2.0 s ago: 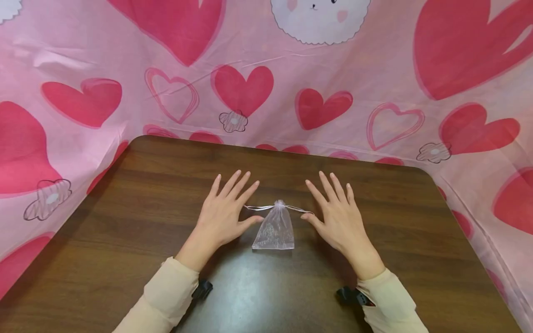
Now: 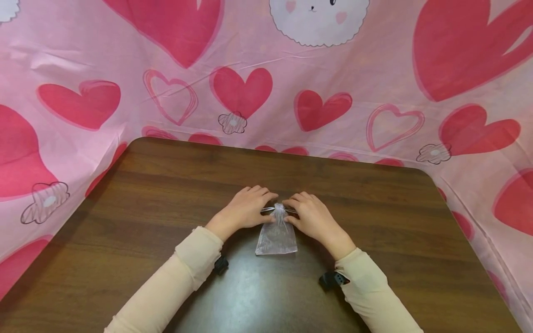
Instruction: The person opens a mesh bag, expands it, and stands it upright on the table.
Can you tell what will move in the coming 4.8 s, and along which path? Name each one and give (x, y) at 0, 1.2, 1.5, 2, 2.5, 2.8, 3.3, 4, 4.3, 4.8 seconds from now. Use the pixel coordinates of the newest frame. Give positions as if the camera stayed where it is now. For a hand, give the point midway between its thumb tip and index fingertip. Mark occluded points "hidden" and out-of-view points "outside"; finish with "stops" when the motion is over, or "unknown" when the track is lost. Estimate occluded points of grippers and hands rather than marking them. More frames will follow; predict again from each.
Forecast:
sheer white mesh drawstring bag: (277, 232) (275, 244) (280, 243) (280, 237) (279, 236) (279, 234) (277, 241) stops
left hand: (277, 210) (279, 218) (279, 221) (277, 226) (279, 226) (279, 225) (273, 222) (267, 219) (265, 219) (262, 219)
right hand: (284, 213) (286, 221) (289, 221) (290, 223) (290, 225) (290, 225) (291, 225) (296, 223) (298, 223) (301, 224)

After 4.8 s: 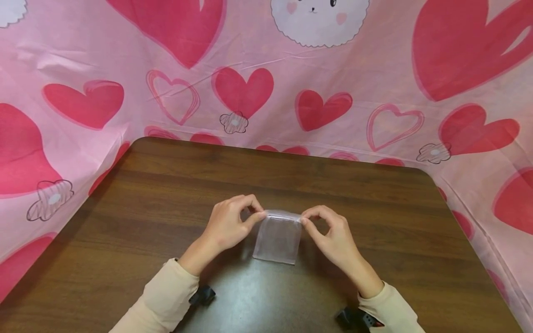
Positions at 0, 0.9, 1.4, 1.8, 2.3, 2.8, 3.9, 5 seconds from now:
sheer white mesh drawstring bag: (279, 238) (279, 239) (276, 244) (274, 245) (273, 233) (274, 222) (280, 214) (282, 199)
right hand: (302, 222) (302, 221) (301, 223) (300, 225) (301, 220) (295, 227) (293, 224) (290, 226)

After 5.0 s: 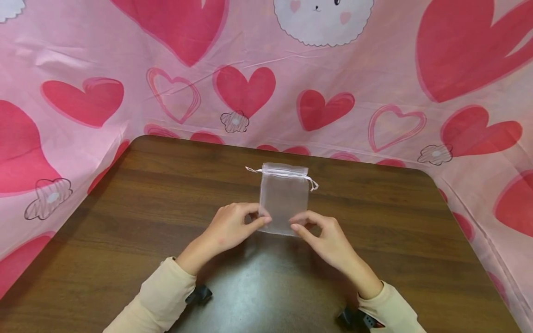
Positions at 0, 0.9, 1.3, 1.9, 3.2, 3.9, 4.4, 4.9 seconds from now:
sheer white mesh drawstring bag: (283, 200) (297, 208) (292, 215) (284, 222) (282, 224) (280, 225) (286, 224) (285, 226)
left hand: (270, 224) (269, 219) (279, 226) (268, 218) (274, 214) (275, 215) (278, 218) (280, 224)
right hand: (291, 227) (299, 218) (295, 218) (303, 217) (296, 219) (297, 219) (296, 220) (292, 223)

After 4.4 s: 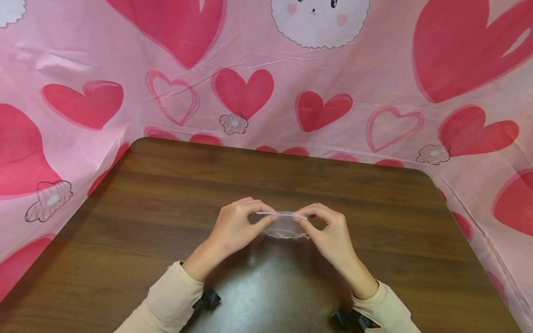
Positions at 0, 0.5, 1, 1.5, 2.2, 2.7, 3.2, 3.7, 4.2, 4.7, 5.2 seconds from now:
sheer white mesh drawstring bag: (285, 225) (283, 227) (283, 230) (283, 230) (286, 235) (288, 230) (283, 208) (282, 212) (285, 215) (288, 217) (287, 223)
left hand: (277, 218) (279, 225) (284, 221) (281, 224) (281, 228) (278, 227) (278, 218) (283, 221) stops

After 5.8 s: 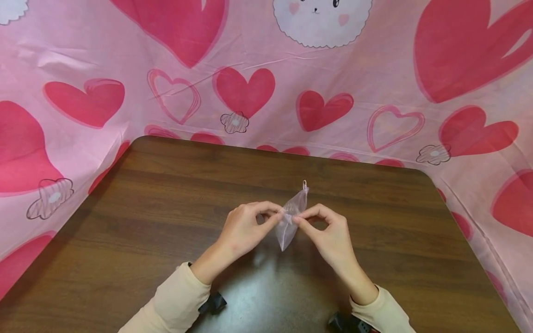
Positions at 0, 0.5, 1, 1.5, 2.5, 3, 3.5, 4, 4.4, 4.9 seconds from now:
sheer white mesh drawstring bag: (290, 219) (285, 225) (284, 223) (287, 216) (287, 220) (283, 221) (283, 228) (281, 222) (280, 220) (282, 231)

